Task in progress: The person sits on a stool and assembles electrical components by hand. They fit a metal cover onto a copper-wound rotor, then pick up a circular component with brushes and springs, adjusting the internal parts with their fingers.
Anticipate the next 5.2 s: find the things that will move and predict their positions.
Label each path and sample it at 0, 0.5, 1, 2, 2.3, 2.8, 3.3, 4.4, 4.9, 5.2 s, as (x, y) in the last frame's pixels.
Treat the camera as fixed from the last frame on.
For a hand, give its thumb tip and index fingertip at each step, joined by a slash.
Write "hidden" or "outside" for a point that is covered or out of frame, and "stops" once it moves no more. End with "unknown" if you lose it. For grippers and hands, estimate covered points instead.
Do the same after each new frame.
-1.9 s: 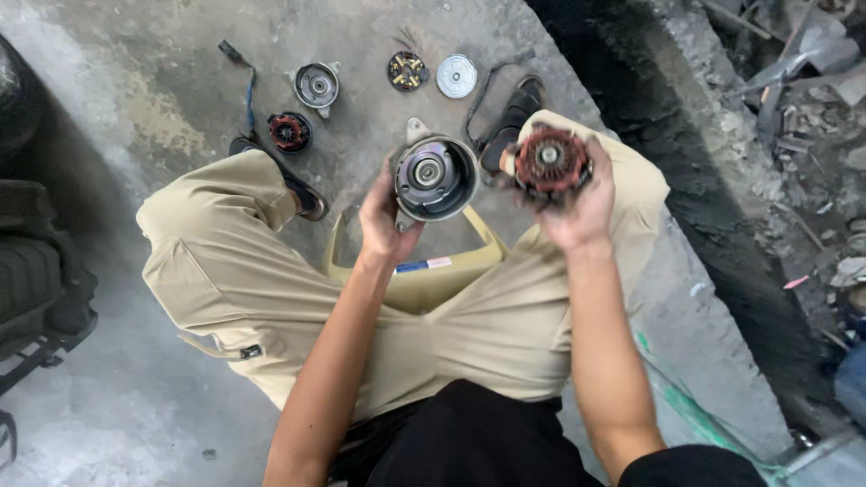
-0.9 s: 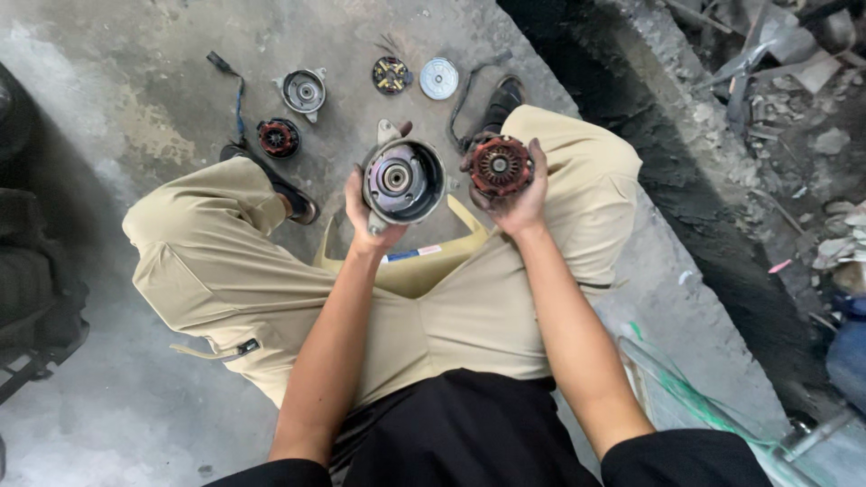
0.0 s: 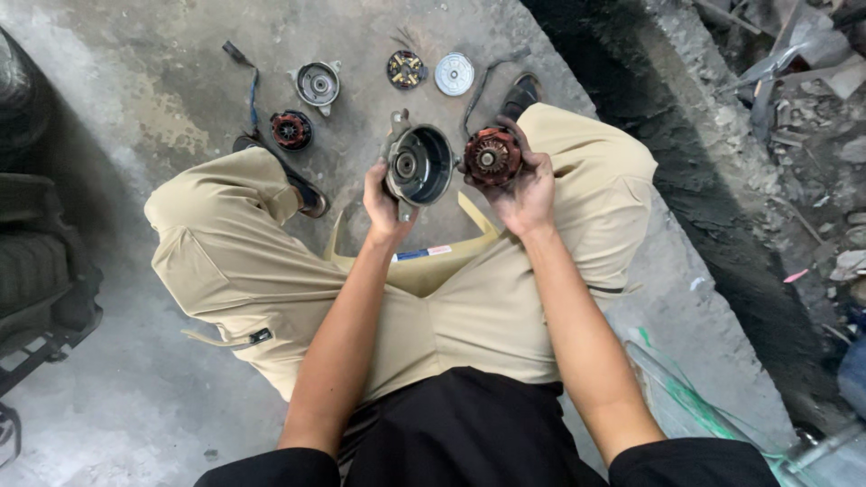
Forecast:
metal motor housing cup: (419, 165) (418, 157) (412, 158) (424, 116) (418, 112) stops
copper-wound rotor: (492, 157) (517, 151) (506, 160) (504, 38) (477, 54) (451, 59) (448, 64) stops
left hand: (380, 159)/(404, 145) (380, 153)/(392, 133) (404, 152)/(393, 131) (411, 112)/(407, 98) (411, 108)/(401, 100) (402, 36)/(388, 14) (402, 37)/(403, 34) (405, 72)/(410, 69) stops
right hand: (528, 152)/(501, 120) (553, 133)/(517, 125) (536, 137)/(515, 137) (514, 9)/(506, 15) (478, 21)/(471, 31) (429, 37)/(442, 39) (433, 44)/(450, 36) (393, 31)/(388, 30) (398, 23)/(394, 21) (418, 10)/(415, 4)

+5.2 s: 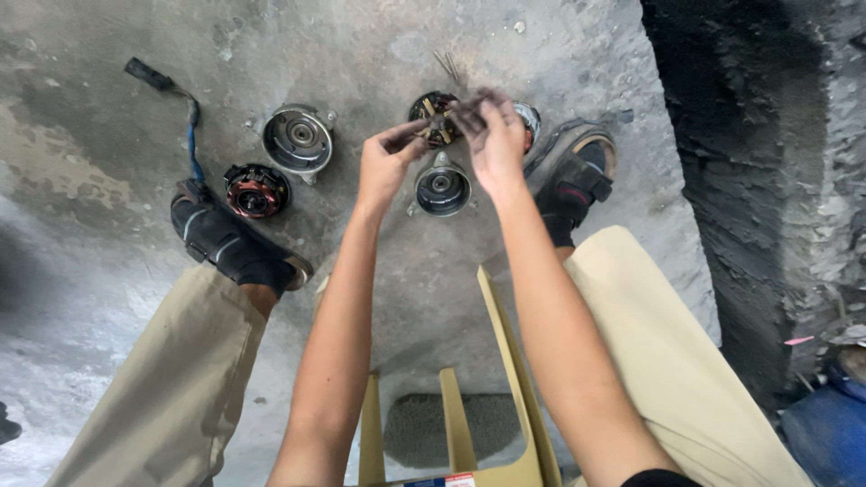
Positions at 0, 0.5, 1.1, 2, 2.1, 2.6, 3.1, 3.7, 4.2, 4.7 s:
round black brush holder plate: (434, 118) (434, 118) (434, 118) (434, 118) (434, 118) (435, 112) (512, 156) (614, 237) (589, 251) (667, 245)
left hand: (433, 130)/(434, 108) (387, 105)/(387, 99) (449, 35)/(453, 41) (392, 143)/(399, 140) (399, 139)/(395, 140) (400, 103)/(398, 89) (405, 165)/(407, 144) (515, 220)/(509, 201) (555, 249)/(537, 193) (590, 271)/(577, 222)
right hand: (476, 59)/(473, 40) (424, 38)/(455, 8) (418, 51)/(435, 29) (480, 8)/(480, 22) (424, 80)/(461, 40) (406, 105)/(431, 77) (500, 135)/(482, 128) (657, 250)/(625, 245) (640, 287)/(585, 279) (708, 279)/(652, 253)

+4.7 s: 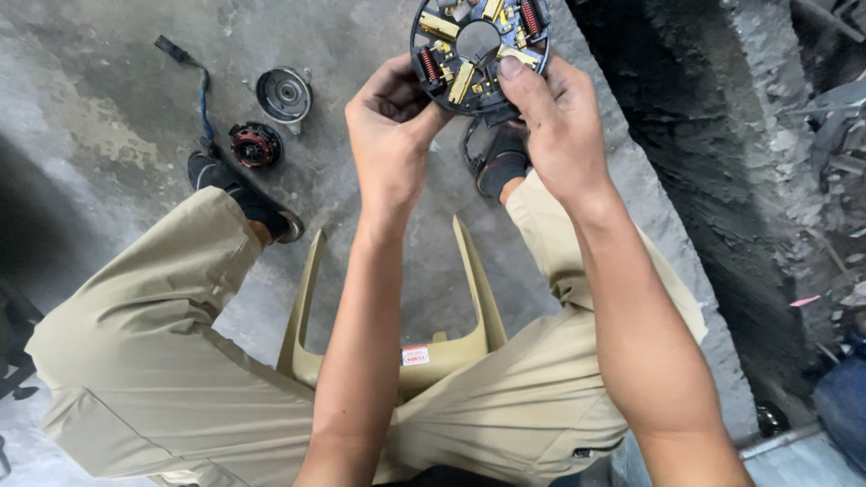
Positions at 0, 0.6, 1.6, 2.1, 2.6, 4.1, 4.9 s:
round black brush holder plate: (479, 45) (469, 54) (381, 200) (409, 423) outside (431, 380) (424, 377)
left hand: (453, 94)/(439, 58) (472, 126)/(455, 80) (283, 198)/(337, 156) (342, 421)/(386, 386) outside/(407, 468) (396, 402)/(421, 360) (453, 420)/(427, 386)
right hand: (509, 64)/(486, 68) (511, 68)/(494, 78) (427, 203)/(415, 175) (451, 407)/(431, 356) (471, 454)/(448, 392) (481, 372)/(477, 322) (488, 358)/(470, 329)

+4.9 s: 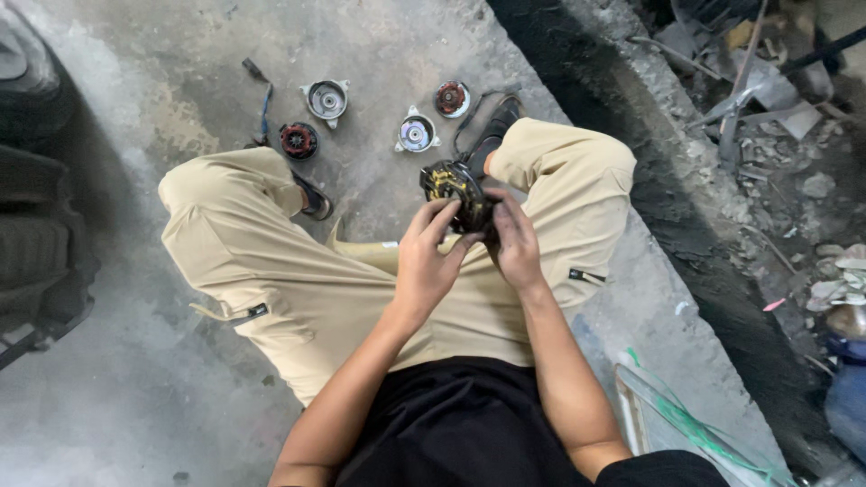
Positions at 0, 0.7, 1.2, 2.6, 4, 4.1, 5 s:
round black brush holder plate: (455, 196) (461, 205) (461, 210) (455, 208) (436, 204) (434, 202) (423, 192)
left hand: (477, 237)/(457, 201) (438, 237)/(445, 220) (428, 235)/(438, 232) (464, 231)/(457, 212) (423, 239)/(424, 231) (422, 240)/(423, 224) (411, 228)/(415, 206)
right hand: (499, 207)/(483, 192) (481, 230)/(485, 209) (483, 227)/(486, 210) (481, 219)/(488, 206) (453, 216)/(457, 199) (455, 215)/(458, 197) (509, 202)/(494, 201)

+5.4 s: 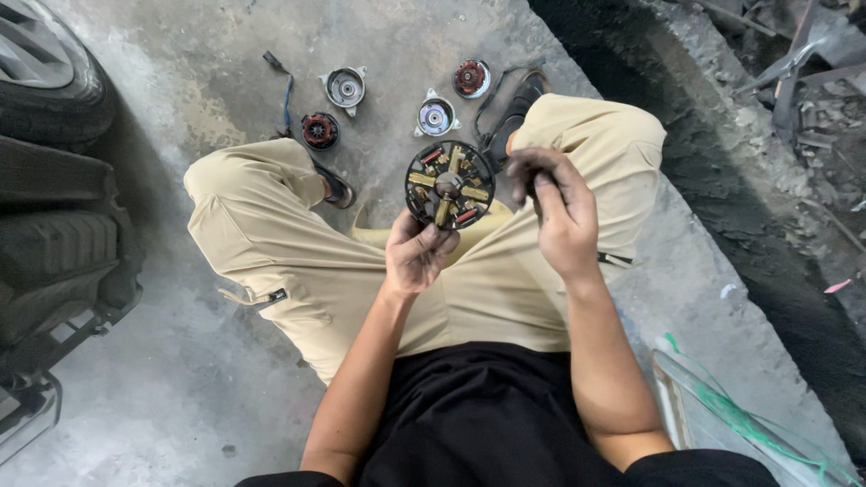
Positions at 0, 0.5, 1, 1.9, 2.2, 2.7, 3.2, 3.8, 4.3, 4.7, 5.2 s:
round black brush holder plate: (449, 185) (456, 181) (452, 185) (459, 189) (461, 185) (457, 185) (462, 187) (463, 193) (466, 178) (481, 178) (487, 202)
left hand: (433, 227)/(442, 198) (443, 221)/(450, 195) (437, 227)/(441, 196) (446, 231)/(447, 202) (446, 225)/(450, 201) (441, 220)/(442, 211) (446, 221)/(450, 210) (432, 211)/(445, 189) (425, 199)/(435, 189) (436, 195)/(450, 179) (437, 222)/(450, 208)
right hand: (539, 175)/(519, 158) (536, 183)/(537, 171) (492, 204)/(507, 189) (477, 210)/(480, 204) (478, 209)/(481, 202) (474, 208)/(473, 194) (477, 201)/(462, 179) (471, 195)/(456, 152) (503, 187)/(505, 141) (515, 209)/(554, 126) (516, 228)/(529, 182)

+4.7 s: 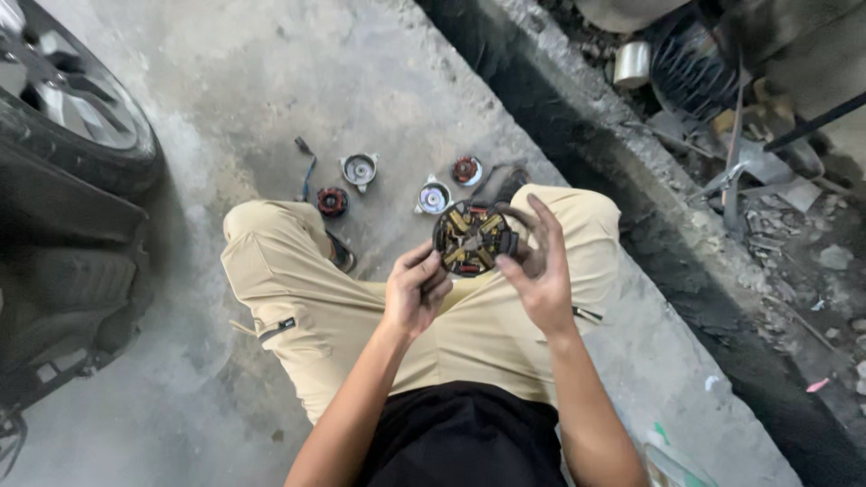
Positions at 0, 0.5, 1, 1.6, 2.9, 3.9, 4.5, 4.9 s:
round black brush holder plate: (472, 239) (476, 262) (450, 222) (464, 245) (468, 247) (468, 247) (469, 254) (472, 257)
left hand: (435, 254)/(447, 242) (435, 275)/(446, 266) (426, 245)/(428, 249) (426, 257)/(428, 258) (439, 269)/(448, 254) (436, 266)/(444, 250) (442, 266)/(455, 252) (442, 266)/(458, 258)
right hand: (498, 261)/(527, 202) (498, 273)/(507, 234) (428, 307)/(437, 287) (535, 288)/(521, 259) (472, 261)/(485, 244) (558, 235)/(550, 228) (463, 254)/(462, 238) (459, 268)/(453, 245)

